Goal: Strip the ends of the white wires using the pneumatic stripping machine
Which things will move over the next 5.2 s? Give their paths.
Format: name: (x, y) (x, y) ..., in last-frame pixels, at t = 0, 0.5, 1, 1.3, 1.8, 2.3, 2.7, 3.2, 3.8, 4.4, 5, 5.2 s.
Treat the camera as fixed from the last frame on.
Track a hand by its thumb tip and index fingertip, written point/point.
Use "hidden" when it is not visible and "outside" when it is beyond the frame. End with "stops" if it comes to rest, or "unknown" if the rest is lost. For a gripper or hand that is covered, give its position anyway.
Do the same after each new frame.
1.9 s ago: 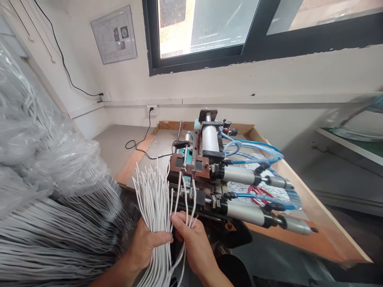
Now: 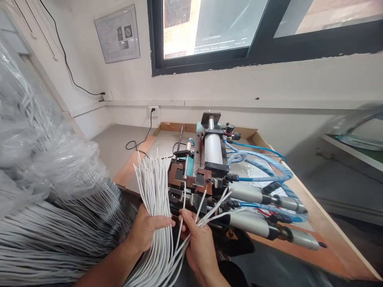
large bundle of white wires: (159, 210) (162, 213) (157, 214) (159, 216) (157, 216) (158, 218) (155, 224) (154, 225) (160, 222) (156, 214) stops
small bunch of white wires: (196, 225) (192, 222) (198, 238) (197, 235) (197, 231) (192, 221) (194, 245) (197, 238) hidden hidden hidden hidden
small bunch of white wires: hidden hidden hidden hidden hidden hidden hidden hidden (177, 212) (182, 225) (184, 221) (188, 223)
left hand: (172, 220)/(172, 212) (176, 228)/(179, 222) (171, 228)/(167, 219) (173, 231)/(172, 221) (171, 229)/(170, 222) (172, 235)/(173, 220) (169, 243)/(168, 233) (168, 239)/(166, 227) (174, 237)/(176, 223) (171, 228)/(170, 222) (174, 231)/(173, 222) (171, 229)/(170, 222)
right hand: (183, 209)/(183, 214) (176, 211)/(172, 213) (181, 226)/(180, 233) (180, 221)/(179, 227) (182, 217)/(180, 221) (178, 211)/(174, 214) (177, 232)/(176, 236) (181, 226)/(180, 234) (177, 219)/(170, 220) (181, 216)/(178, 223) (177, 215)/(174, 221) (180, 215)/(179, 222)

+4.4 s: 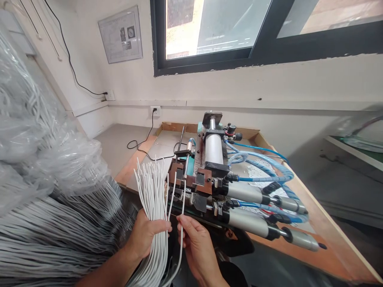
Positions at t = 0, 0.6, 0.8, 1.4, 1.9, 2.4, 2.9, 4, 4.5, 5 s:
large bundle of white wires: (156, 212) (158, 214) (157, 213) (158, 214) (157, 216) (155, 212) (158, 210) (151, 210) (150, 197) (152, 187)
small bunch of white wires: (182, 223) (184, 220) (188, 221) (188, 225) (191, 227) (195, 227) (192, 223) (183, 233) (192, 228) (198, 220)
left hand: (171, 225)/(170, 220) (173, 229)/(173, 220) (171, 226)/(170, 220) (172, 229)/(172, 223) (171, 228)/(170, 222) (169, 225)/(167, 218) (172, 222)/(172, 209) (167, 219)/(164, 209) (162, 196)/(160, 192) (164, 183)/(163, 180)
right hand: (181, 215)/(178, 221) (177, 213)/(174, 219) (180, 213)/(178, 221) (176, 214)/(174, 222) (177, 216)/(174, 220) (181, 215)/(181, 222) (176, 216)/(171, 213) (166, 231)/(163, 231) (176, 219)/(172, 224) (182, 210)/(181, 218)

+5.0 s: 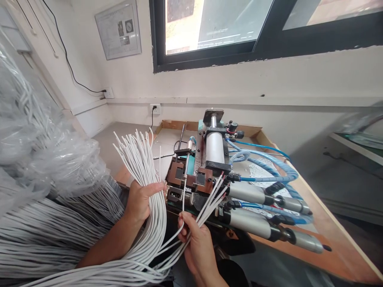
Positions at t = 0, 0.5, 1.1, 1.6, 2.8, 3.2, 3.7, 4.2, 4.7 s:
large bundle of white wires: (151, 188) (154, 194) (154, 205) (156, 207) (155, 185) (158, 207) (158, 221) (144, 213) (149, 195)
small bunch of white wires: (198, 222) (192, 221) (197, 236) (188, 231) (197, 219) (195, 229) (188, 247) (196, 252) (196, 224)
left hand: (164, 184)/(162, 181) (169, 197)/(165, 192) (168, 208)/(166, 200) (170, 211)/(167, 198) (168, 181)/(167, 177) (173, 211)/(170, 208) (170, 225)/(170, 222) (157, 207)/(156, 206) (162, 191)/(160, 186)
right hand: (182, 211)/(181, 218) (178, 212)/(173, 217) (180, 225)/(178, 229) (172, 224)/(169, 230) (180, 207)/(177, 212) (179, 217)/(173, 219) (171, 239)/(165, 252) (179, 243)/(172, 248) (182, 213)/(176, 209)

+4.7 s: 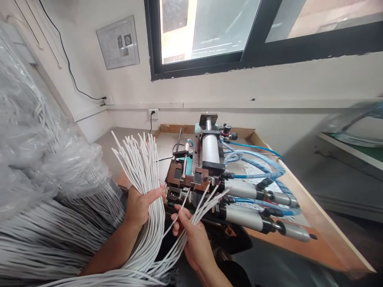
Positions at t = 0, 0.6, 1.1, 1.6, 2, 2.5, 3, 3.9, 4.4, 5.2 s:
large bundle of white wires: (151, 193) (155, 181) (157, 185) (160, 220) (153, 215) (158, 215) (155, 214) (154, 215) (152, 222) (154, 222)
small bunch of white wires: (194, 220) (198, 214) (198, 214) (191, 230) (198, 238) (208, 259) (207, 250) (193, 252) (204, 282) hidden
left hand: (162, 189)/(160, 185) (166, 180)/(165, 176) (170, 186)/(167, 180) (174, 229)/(178, 221) (166, 223)/(164, 217) (169, 222)/(169, 217) (168, 220)/(167, 214) (166, 223)/(165, 217) (164, 221)/(161, 215) (167, 229)/(164, 219)
right hand: (181, 210)/(176, 208) (183, 202)/(180, 204) (183, 202)/(181, 206) (174, 217)/(173, 223) (180, 226)/(176, 229) (188, 246)/(182, 249) (190, 235)/(182, 241) (178, 243)/(176, 256) (184, 271)/(180, 280) (188, 237)/(186, 237)

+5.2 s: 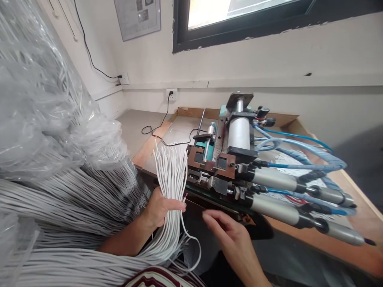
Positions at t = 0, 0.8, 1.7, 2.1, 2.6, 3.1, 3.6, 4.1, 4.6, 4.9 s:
large bundle of white wires: (172, 199) (171, 205) (169, 185) (176, 189) (175, 193) (175, 192) (175, 194) (174, 193) (173, 196) (179, 200)
small bunch of white wires: hidden hidden (202, 191) (202, 190) (208, 204) (207, 202) (209, 206) (216, 215) (201, 215) hidden
left hand: (186, 207)/(183, 197) (183, 216)/(184, 206) (183, 190)/(181, 185) (189, 198)/(188, 191) (187, 200)/(187, 195) (187, 196)/(185, 192) (187, 201)/(185, 195) (187, 199)/(185, 195) (189, 199)/(182, 188) (193, 209)/(190, 201)
right hand: (206, 217)/(203, 217) (205, 199)/(200, 207) (203, 187)/(199, 188) (203, 188)/(197, 190) (200, 194)/(197, 197) (199, 191)/(200, 200) (198, 195)/(193, 195) (203, 203)/(198, 208) (192, 208)/(191, 218) (196, 205)/(189, 202)

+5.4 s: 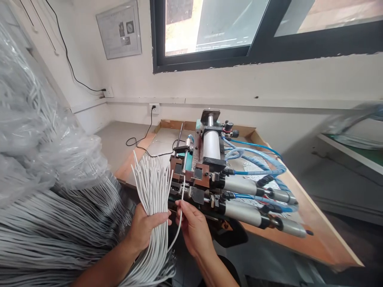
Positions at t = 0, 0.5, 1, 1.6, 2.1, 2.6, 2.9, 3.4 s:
small bunch of white wires: (182, 207) (179, 209) (187, 225) (187, 224) (190, 218) (184, 211) (190, 221) (188, 216)
left hand: (168, 214)/(168, 210) (171, 219)/(172, 208) (168, 221)/(165, 212) (171, 225)/(169, 213) (169, 212)/(168, 208) (173, 216)/(173, 207) (170, 218)/(168, 214) (172, 222)/(172, 215)
right hand: (182, 201)/(176, 203) (179, 199)/(172, 205) (179, 217)/(176, 218) (176, 213)/(170, 213) (182, 206)/(179, 207) (175, 200)/(170, 202) (179, 209)/(174, 213) (173, 205)/(170, 208)

